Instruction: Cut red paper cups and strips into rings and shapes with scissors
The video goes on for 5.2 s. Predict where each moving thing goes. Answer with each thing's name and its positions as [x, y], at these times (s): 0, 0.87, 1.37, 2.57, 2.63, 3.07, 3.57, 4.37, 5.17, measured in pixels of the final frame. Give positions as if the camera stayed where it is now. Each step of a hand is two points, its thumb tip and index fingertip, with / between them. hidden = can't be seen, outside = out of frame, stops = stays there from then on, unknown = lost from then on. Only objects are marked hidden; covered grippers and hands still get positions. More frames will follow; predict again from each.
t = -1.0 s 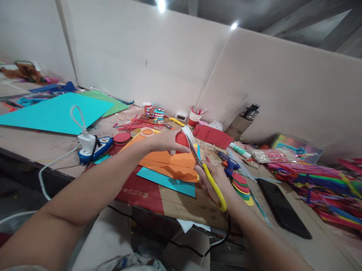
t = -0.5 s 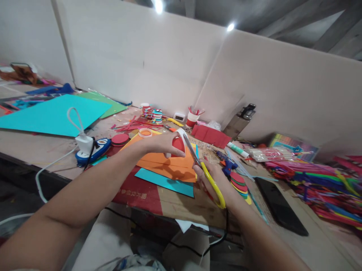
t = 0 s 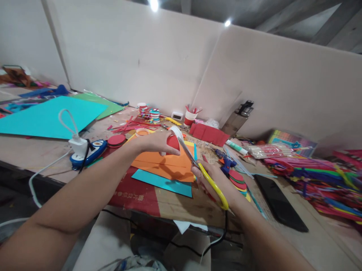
yellow-handled scissors: hidden hidden [197, 168] [207, 157] [208, 156] [221, 154] [215, 154] [197, 150] [194, 153]
red paper cup: [173, 142] [172, 145] [170, 147] [175, 145] [172, 139] [174, 132] [178, 129] [177, 115] [180, 121]
white paper cup rim ring: [177, 133] [179, 138] [174, 135] [189, 158] stops
left hand: [176, 151]/[180, 139] [177, 154]/[177, 144] [172, 154]/[174, 143] [179, 134]/[179, 138] [176, 127]/[175, 134] [173, 126]/[173, 128] [173, 129]/[173, 128] [175, 117]/[171, 117] [176, 121]/[173, 122]

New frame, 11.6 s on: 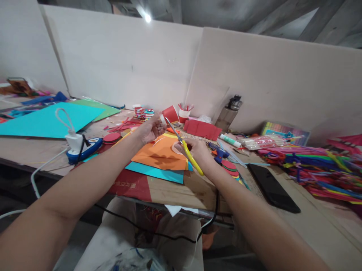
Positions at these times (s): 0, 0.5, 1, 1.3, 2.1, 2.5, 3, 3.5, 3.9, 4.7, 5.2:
red paper cup: [169, 116] [170, 116] [171, 117] [171, 117] [171, 118] [172, 119] [172, 120] stops
left hand: [162, 109]/[165, 118] [163, 111]/[164, 118] [165, 114]/[164, 122] [164, 113]/[166, 121] [164, 115]/[167, 120] [166, 115]/[165, 122] [166, 117]/[167, 123] [166, 116]/[166, 122] [166, 117]/[169, 122] [167, 118]/[170, 123] [169, 121]/[170, 125]

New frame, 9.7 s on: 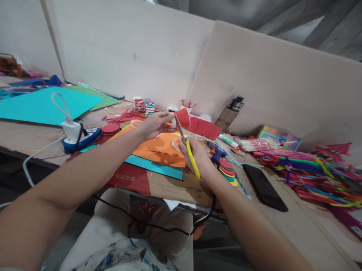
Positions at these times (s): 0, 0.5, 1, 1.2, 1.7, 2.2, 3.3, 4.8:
left hand: [177, 114]/[177, 118] [178, 115]/[179, 116] [177, 115]/[178, 118] [178, 117]/[180, 119] [178, 118]/[180, 117] [179, 116]/[182, 118] [180, 115]/[182, 117] [183, 119]/[181, 120]

